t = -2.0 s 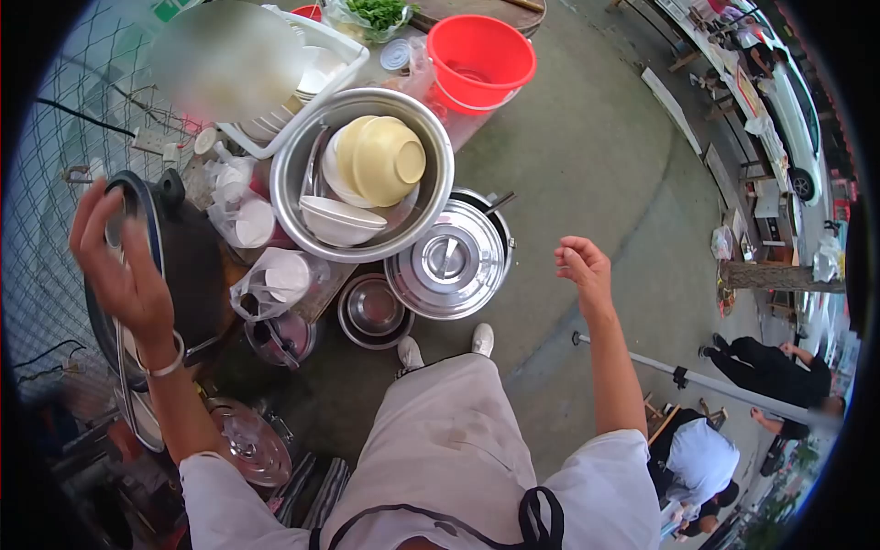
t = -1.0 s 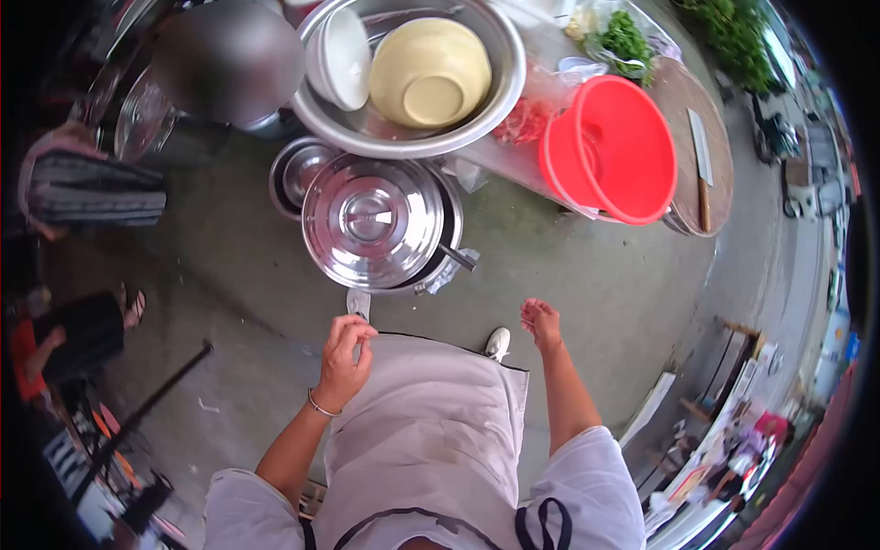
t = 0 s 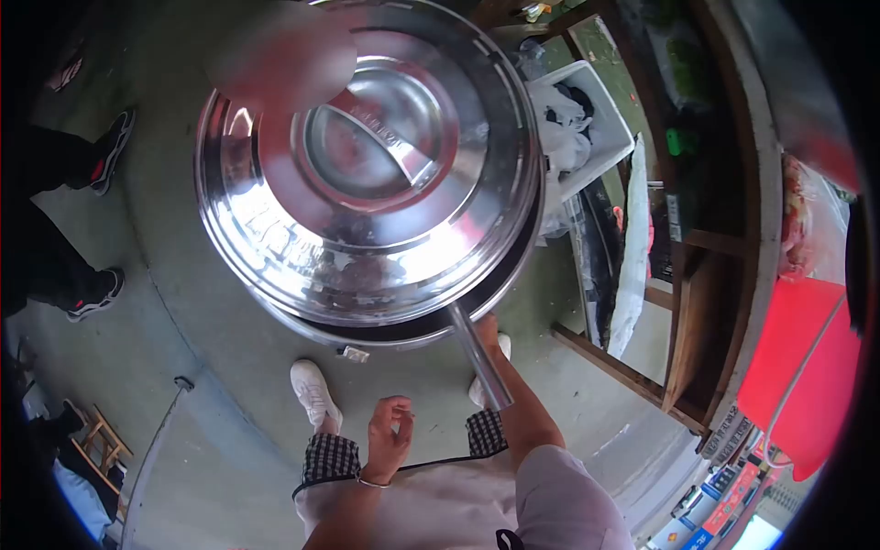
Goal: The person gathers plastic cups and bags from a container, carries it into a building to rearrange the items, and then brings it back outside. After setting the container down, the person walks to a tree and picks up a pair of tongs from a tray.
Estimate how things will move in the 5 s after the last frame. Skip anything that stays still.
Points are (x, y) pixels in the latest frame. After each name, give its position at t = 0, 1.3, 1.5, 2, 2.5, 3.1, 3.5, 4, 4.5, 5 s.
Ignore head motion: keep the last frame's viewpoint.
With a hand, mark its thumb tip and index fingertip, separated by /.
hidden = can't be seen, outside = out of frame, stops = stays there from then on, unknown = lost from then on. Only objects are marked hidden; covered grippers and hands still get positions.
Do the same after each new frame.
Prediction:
sleeved stack of pink cups: hidden (522, 162) (519, 165) hidden hidden (564, 133) (571, 140) (576, 137) (524, 131) (530, 131)
crumpled clear plastic bag: (561, 131) (561, 131) (561, 131) (561, 131) (561, 131) (561, 131) (550, 108) (557, 110) (541, 109) (534, 107)
bag of white plastic lids: hidden (583, 153) (583, 153) (594, 177) (604, 156) hidden hidden hidden (636, 147) (636, 147)
left hand: (407, 416)/(406, 403) (456, 381)/(453, 370) (455, 382)/(453, 372) (455, 382)/(452, 373) (452, 383)/(451, 372) (454, 382)/(453, 363) (445, 385)/(448, 367) (445, 392)/(447, 374) (446, 385)/(447, 368) (448, 383)/(450, 368)
right hand: (467, 310)/(474, 300) (528, 184)/(544, 147) (524, 197)/(538, 156) (601, 167)/(626, 146) (610, 154)/(635, 132) (507, 175)/(502, 166) (528, 168)/(530, 162) (539, 177)/(540, 165) (502, 159)/(529, 142) (544, 148)/(564, 146)

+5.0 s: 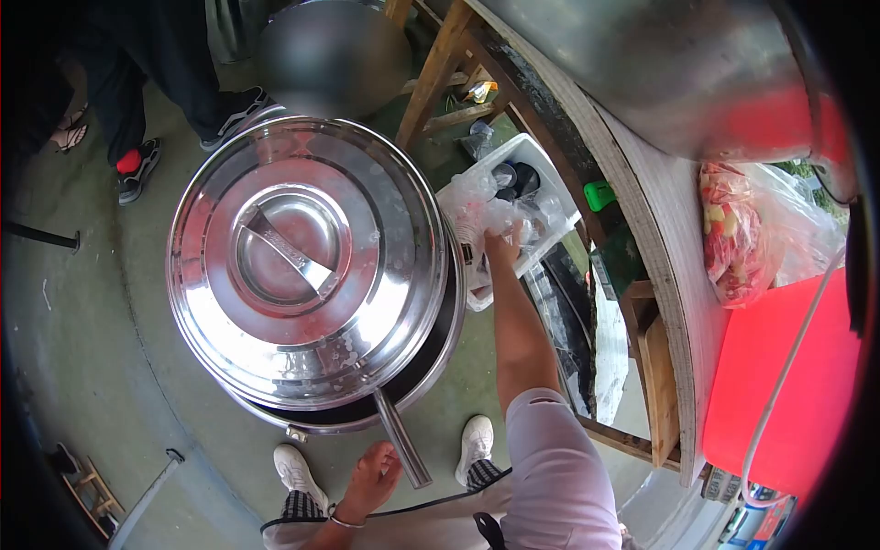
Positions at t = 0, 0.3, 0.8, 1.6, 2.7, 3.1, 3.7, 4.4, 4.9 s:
crumpled clear plastic bag: (474, 192) (476, 197) (487, 204) (487, 204) (500, 210) (510, 203) (510, 203) hidden hidden
left hand: (400, 464)/(400, 451) (399, 463)/(399, 453) (398, 457)/(398, 446) (400, 456)/(397, 445) (397, 449)/(399, 437) (396, 448)/(395, 437) (396, 454)/(399, 440) outside unknown
right hand: (493, 230)/(515, 224) (486, 215)/(504, 190) (486, 235)/(510, 237) (483, 242)/(480, 253) (532, 242)/(532, 227) (457, 253)/(450, 225) (491, 251)/(482, 233) outside outside

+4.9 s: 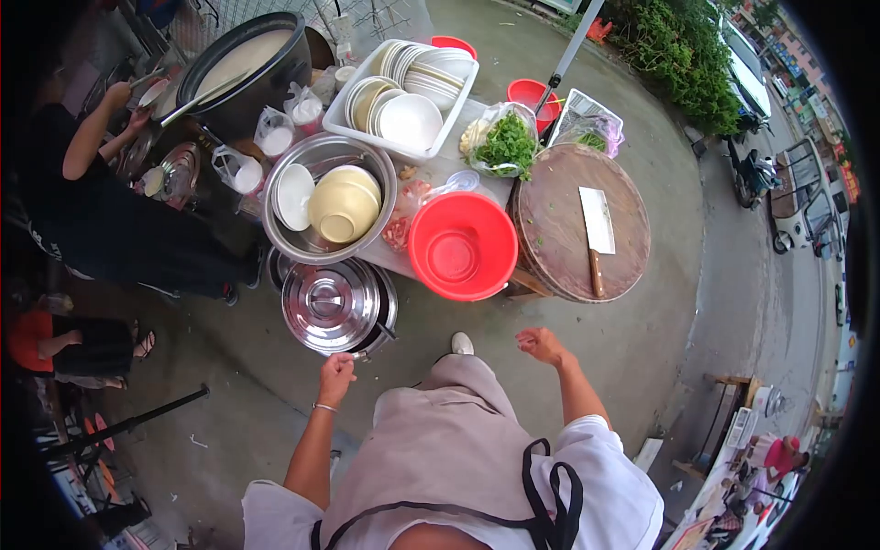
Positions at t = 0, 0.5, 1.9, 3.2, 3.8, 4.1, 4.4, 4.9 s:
left hand: (351, 363)/(351, 358) (359, 447)/(357, 441) (198, 502)/(202, 502) (120, 469)/(123, 470) (61, 370)/(61, 372) (58, 353)/(58, 353) (44, 328)/(45, 328) (50, 305)/(51, 304)
right hand: (522, 349)/(520, 339) (480, 373)/(476, 368) (205, 414)/(207, 409) (85, 364)/(87, 359) (63, 301)/(64, 300) (42, 276)/(42, 275) (53, 275)/(55, 275) (41, 286)/(42, 287)

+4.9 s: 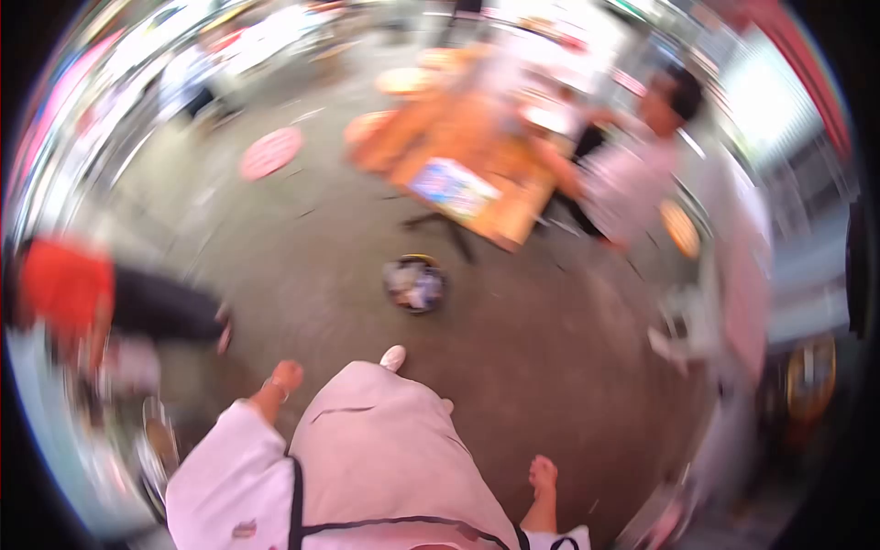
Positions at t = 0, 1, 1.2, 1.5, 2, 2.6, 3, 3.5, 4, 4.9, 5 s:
left hand: (299, 371)/(298, 375) (178, 285)/(180, 287) (165, 262)/(167, 260) (158, 240)/(160, 239) (124, 188)/(125, 189) (132, 173)/(134, 172) (117, 151)/(117, 154) (114, 160)/(114, 162) (94, 176)/(94, 177) (92, 230)/(93, 232) (91, 234)/(92, 236)
right hand: (534, 461)/(534, 457) (280, 207)/(281, 209) (265, 164)/(266, 166) (174, 135)/(174, 136) (175, 122)/(178, 123) (112, 135)/(112, 138) (133, 129)/(135, 131) (119, 132)/(119, 133) (95, 160)/(96, 162) (89, 263)/(91, 264) (90, 279)/(91, 281)

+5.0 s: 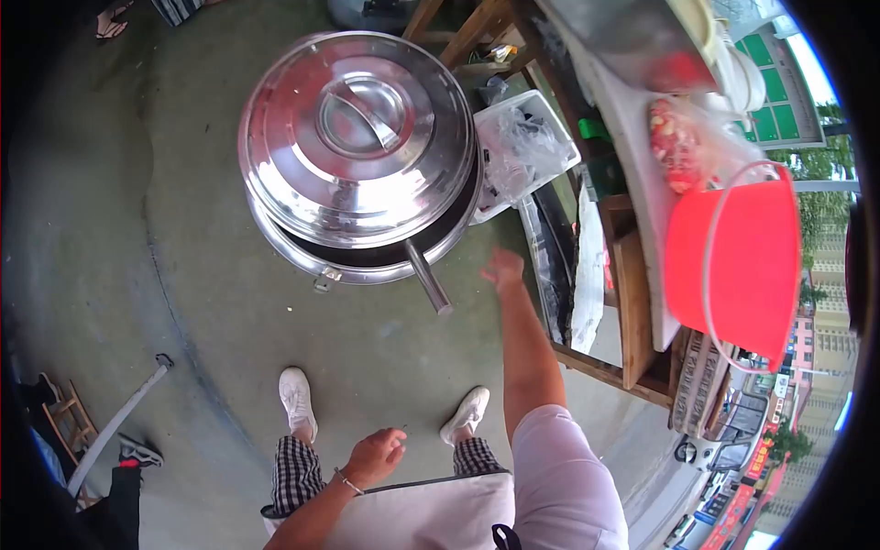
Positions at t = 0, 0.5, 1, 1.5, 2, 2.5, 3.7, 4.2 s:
white foam box: (523, 151) (521, 167) (456, 320) (443, 349) stops
sleeved stack of pink cups: (502, 168) (502, 168) (502, 168) (448, 373) (460, 384) (458, 406) (448, 403) (435, 397)
crumpled clear plastic bag: (523, 144) (523, 144) (523, 144) (423, 354) (393, 367) (395, 383) (407, 384) (394, 391)
bag of white plastic lids: hidden hidden (464, 314) (464, 314) (464, 314) (464, 314) (464, 314) (417, 363)
left hand: (402, 447)/(400, 434) (433, 428)/(431, 417) (412, 444)/(403, 422) (435, 398)/(408, 361) (399, 398)/(388, 383) (386, 413)/(389, 412) (409, 411)/(387, 396) (397, 410)/(377, 403)
right hand: (494, 249)/(493, 246) (502, 222)/(507, 223) (480, 385)/(483, 380) (454, 386)/(472, 351) (441, 400)/(455, 382) (401, 433)/(399, 428) (422, 399)/(420, 389) (431, 358)/(432, 337)

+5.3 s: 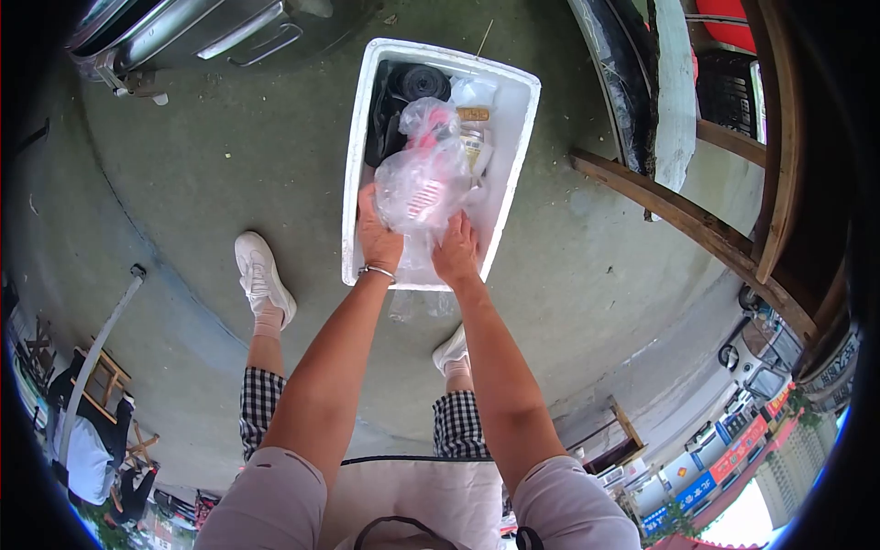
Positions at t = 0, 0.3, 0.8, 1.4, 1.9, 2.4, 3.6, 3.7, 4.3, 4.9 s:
sleeved stack of pink cups: (429, 172) (422, 174) (426, 179) (415, 185) (418, 171) (429, 152) (412, 187) (413, 181) (456, 221) (450, 212)
crumpled clear plastic bag: (401, 190) (381, 187) (371, 206) stops
black plastic bag: (382, 126) (382, 126) (382, 126) (382, 126) (382, 126) (382, 126) (382, 126) (382, 126) (382, 126) (384, 159)
left hand: (410, 210)/(381, 185) (396, 209)/(387, 196) (386, 310)/(372, 277) (391, 276)/(349, 223) (427, 219)/(392, 161) (431, 196)/(406, 136) (416, 214)/(375, 171) (426, 213)/(392, 177) (470, 251)/(440, 212) (436, 255)/(381, 199)
right hand: (436, 247)/(461, 205) (412, 276)/(413, 238) (424, 344)/(416, 309) (490, 343)/(505, 294) (438, 181)/(438, 168) (422, 211)/(452, 193) (450, 195)/(447, 188) (428, 191)/(437, 184) (425, 202)/(453, 164) (395, 185)/(400, 177)

